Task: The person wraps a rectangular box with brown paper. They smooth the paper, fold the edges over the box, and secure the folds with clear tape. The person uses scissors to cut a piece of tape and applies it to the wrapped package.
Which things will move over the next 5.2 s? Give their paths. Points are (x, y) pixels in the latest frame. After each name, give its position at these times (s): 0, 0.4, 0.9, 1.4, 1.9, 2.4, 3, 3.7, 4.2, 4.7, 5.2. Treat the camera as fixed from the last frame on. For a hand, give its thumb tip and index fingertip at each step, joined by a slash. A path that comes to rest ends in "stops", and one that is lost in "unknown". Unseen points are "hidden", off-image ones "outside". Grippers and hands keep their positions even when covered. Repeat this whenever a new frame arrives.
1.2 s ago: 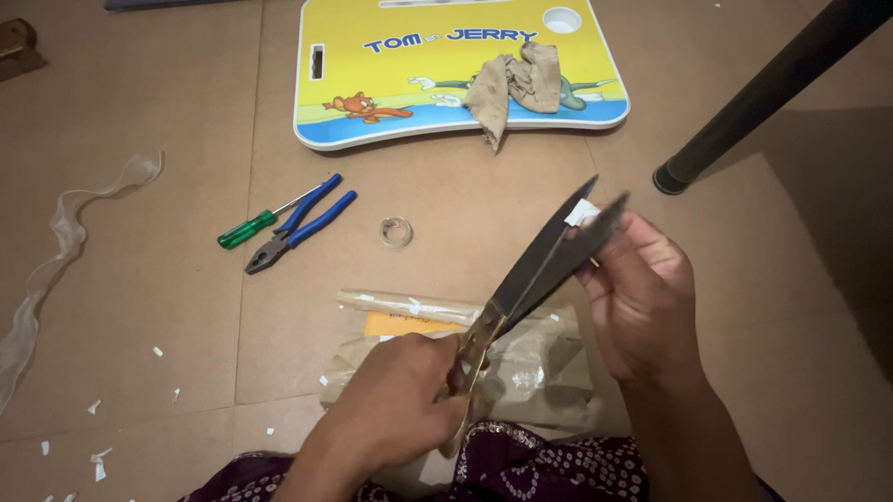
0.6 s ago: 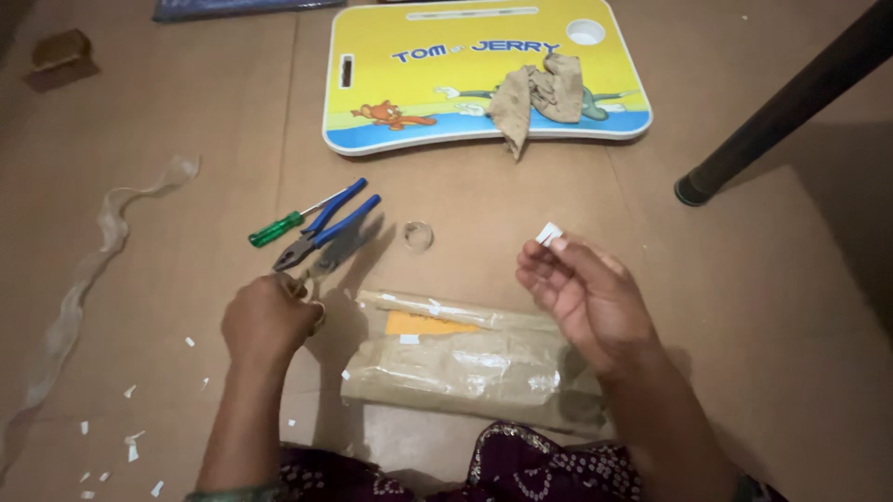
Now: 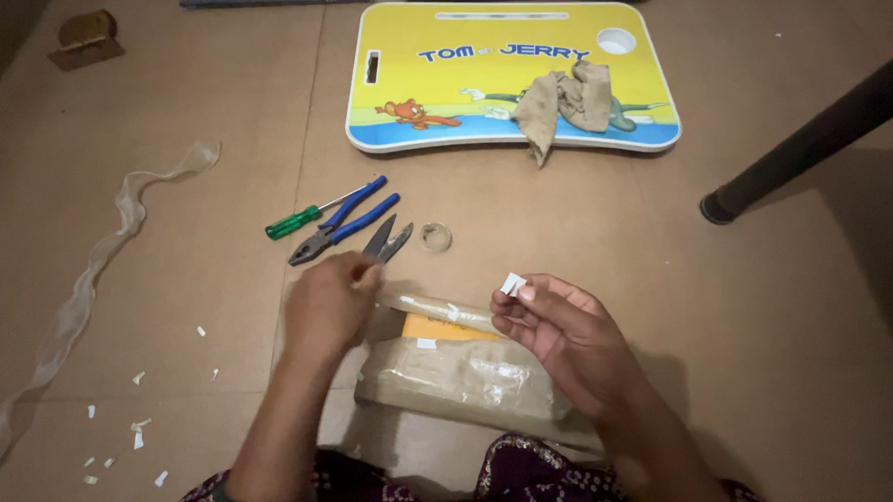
gold-handled scissors: (371, 259) (354, 280) stops
brown paper-wrapped package: (472, 365) (472, 365) (472, 365) (472, 365) (489, 375) (489, 380) (489, 377) (494, 381) (503, 380) (492, 381) (495, 383)
small white tape piece: (516, 283) (520, 286) (516, 301) (544, 281) (511, 265) (497, 290) (508, 285) (513, 262) (512, 280) (510, 304) (520, 295)
small white tape piece: hidden (512, 288) (503, 299) (478, 334) hidden hidden hidden hidden hidden hidden hidden
left hand: (378, 270)/(372, 264) (503, 300)/(511, 293) (492, 305)/(494, 312) (467, 336)/(460, 327) (472, 342)/(470, 335) (469, 354)/(468, 350) (488, 380)/(490, 378) (490, 377)/(490, 379) (501, 368)/(497, 364) (504, 364)/(504, 359) (508, 362)/(504, 358)
right hand: (532, 290)/(511, 293) (536, 294)/(515, 293) (527, 309)/(517, 310) (560, 290)/(542, 282) (523, 382)/(513, 258) (530, 401)/(502, 285) (533, 370)/(515, 283) (532, 336)/(522, 264) (525, 340)/(518, 282) (532, 339)/(514, 308) (536, 354)/(520, 300)

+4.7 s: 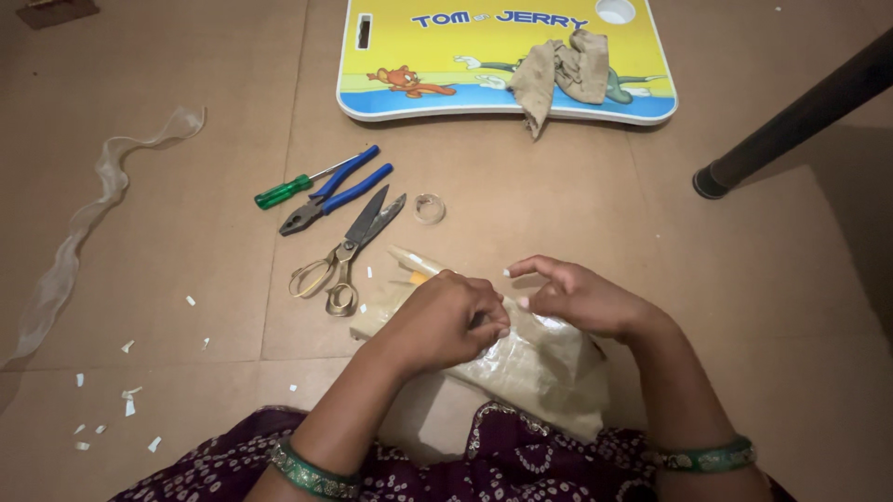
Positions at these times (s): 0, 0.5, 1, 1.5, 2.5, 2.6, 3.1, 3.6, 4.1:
left hand: (500, 332)/(501, 327) (505, 330)/(500, 326) (505, 316)/(501, 309) (508, 305)/(497, 310) (491, 308)/(498, 298) (496, 308)/(514, 298) (506, 308)/(509, 304) (505, 305)/(496, 305) (518, 312)/(504, 311)
right hand: (528, 308)/(510, 278) (532, 323)/(516, 270) (524, 328)/(518, 271) stops

